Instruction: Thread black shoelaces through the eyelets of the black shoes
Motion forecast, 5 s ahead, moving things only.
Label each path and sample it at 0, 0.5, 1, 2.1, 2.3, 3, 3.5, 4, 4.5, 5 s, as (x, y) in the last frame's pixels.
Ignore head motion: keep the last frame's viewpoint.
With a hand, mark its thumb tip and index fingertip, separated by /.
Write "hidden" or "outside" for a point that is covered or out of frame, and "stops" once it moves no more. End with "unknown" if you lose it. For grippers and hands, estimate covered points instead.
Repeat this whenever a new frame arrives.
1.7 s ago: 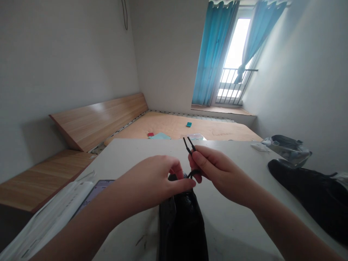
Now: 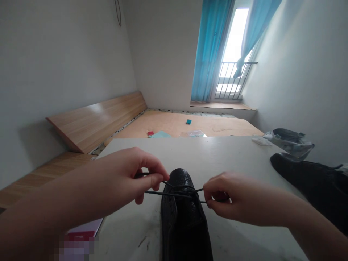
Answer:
black leather shoe: (185, 219) (185, 219) (185, 219) (185, 219) (185, 219) (198, 225) (198, 224) (194, 224) (183, 236) (183, 236)
black shoelace: (182, 193) (186, 192) (186, 192) (184, 195) (184, 195) (196, 201) (194, 198) (196, 198) (196, 173) (195, 179)
right hand: (216, 202)/(223, 212) (219, 211)/(223, 217) (218, 211)/(224, 218) (207, 206)/(200, 205) (206, 204)/(200, 207) (205, 205)/(194, 208) (206, 213)/(197, 213) (201, 200)/(199, 208) (196, 157)/(198, 161) (194, 158)/(201, 163)

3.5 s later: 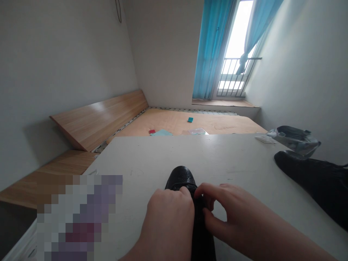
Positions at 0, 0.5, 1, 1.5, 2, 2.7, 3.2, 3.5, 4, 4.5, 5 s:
black leather shoe: (199, 221) (195, 222) (184, 235) (184, 235) (184, 235) (192, 222) (195, 225) (186, 231) stops
black shoelace: (196, 196) (197, 196) (198, 169) (196, 176) (197, 175) (203, 156) (216, 138) (202, 173) (202, 168) (194, 158) (202, 165)
left hand: (181, 204)/(186, 207) (180, 190)/(185, 194) (194, 158)/(191, 157) (199, 154)/(196, 160) (197, 149)/(196, 157) (194, 245)/(194, 198) (194, 229)/(197, 204) (197, 194)/(180, 197) (206, 178)/(201, 194) (197, 165)/(191, 177) (215, 190)/(202, 175)
right hand: (208, 210)/(199, 211) (202, 198)/(201, 206) (197, 153)/(199, 158) (195, 154)/(202, 159) (196, 156)/(192, 177) (201, 148)/(204, 181) (214, 138)/(227, 175) (211, 118)/(216, 130) (211, 119)/(215, 126) (203, 124)/(197, 133) (199, 128)/(208, 138)

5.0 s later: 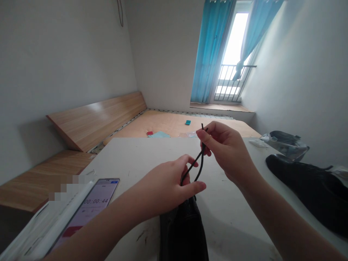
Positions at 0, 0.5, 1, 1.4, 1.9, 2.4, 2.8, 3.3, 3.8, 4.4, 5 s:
black shoelace: (197, 164) (185, 164) (183, 168) (182, 172) (190, 172) (181, 195) (187, 195) (185, 197) (183, 195) (182, 194) (186, 190)
left hand: (208, 186)/(197, 174) (193, 154)/(192, 171) (185, 160)/(187, 163) (183, 169)/(191, 173) (185, 163)/(189, 162) (145, 191)/(148, 203) (177, 207)/(177, 203) (175, 192)/(170, 207) (170, 198)/(158, 214) (163, 205)/(163, 207) (186, 194)/(187, 198)
right hand: (194, 131)/(203, 140) (201, 129)/(197, 123) (188, 169)/(192, 182) (181, 173)/(188, 179) (186, 161)/(190, 173) (221, 188)/(225, 200) (208, 194)/(196, 182) (196, 194)/(207, 200) (203, 189)/(209, 196) (204, 186)/(194, 191) (184, 196)/(185, 206)

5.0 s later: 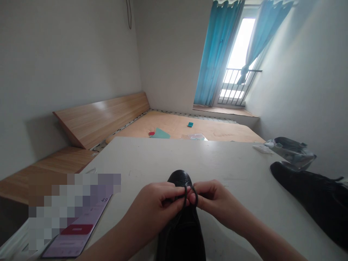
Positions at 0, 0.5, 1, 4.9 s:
black shoelace: (188, 194) (191, 195) (187, 194) (283, 163)
left hand: (188, 199)/(189, 203) (186, 198)/(195, 201) (184, 197)/(184, 199) (184, 223)/(196, 200)
right hand: (186, 201)/(187, 211) (183, 202)/(189, 207) (188, 199)/(191, 204) unknown

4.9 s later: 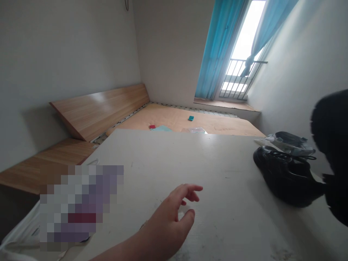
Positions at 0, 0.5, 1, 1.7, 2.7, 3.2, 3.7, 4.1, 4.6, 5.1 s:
black leather shoe: hidden (198, 181) (192, 192) (197, 197) (195, 197) (197, 197) (199, 196) stops
black shoelace: hidden (195, 153) (191, 163) (196, 160) (203, 160) (201, 166) (194, 166) (193, 166) (200, 164) (198, 165)
left hand: (189, 212)/(200, 191) (179, 185)/(180, 164) (184, 184)/(188, 168) (189, 174)/(189, 171) (191, 170)/(191, 172) (206, 147)/(203, 166) (188, 171)/(190, 168) (192, 178)/(191, 172) (200, 125)/(196, 160) (199, 168)/(192, 174)

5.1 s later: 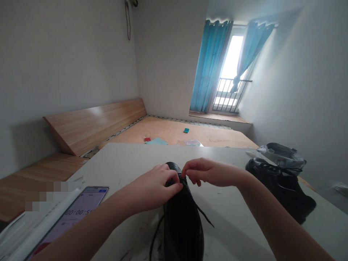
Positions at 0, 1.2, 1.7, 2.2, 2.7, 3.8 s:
black shoelace: (183, 181) (184, 166) (161, 216) (180, 175) (179, 162) (185, 165)
left hand: (183, 185)/(178, 191) (174, 176)/(177, 179) (181, 176)/(177, 186) (176, 171)/(178, 175) (175, 151)/(177, 152) (182, 153)/(193, 162)
right hand: (185, 175)/(184, 182) (192, 151)/(188, 164) (178, 221)/(172, 226) (188, 180)/(186, 179) (181, 172)/(182, 172) (195, 154)/(192, 165)

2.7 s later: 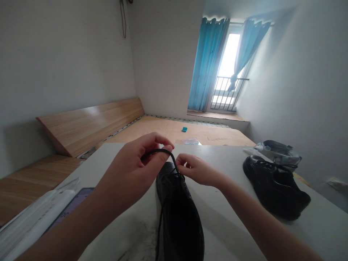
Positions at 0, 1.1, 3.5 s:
black shoelace: (174, 161) (180, 164) (225, 153)
left hand: (170, 150)/(171, 151) (176, 152)/(188, 160) (184, 165)/(187, 175)
right hand: (177, 170)/(179, 171) (190, 152)/(187, 164) unknown

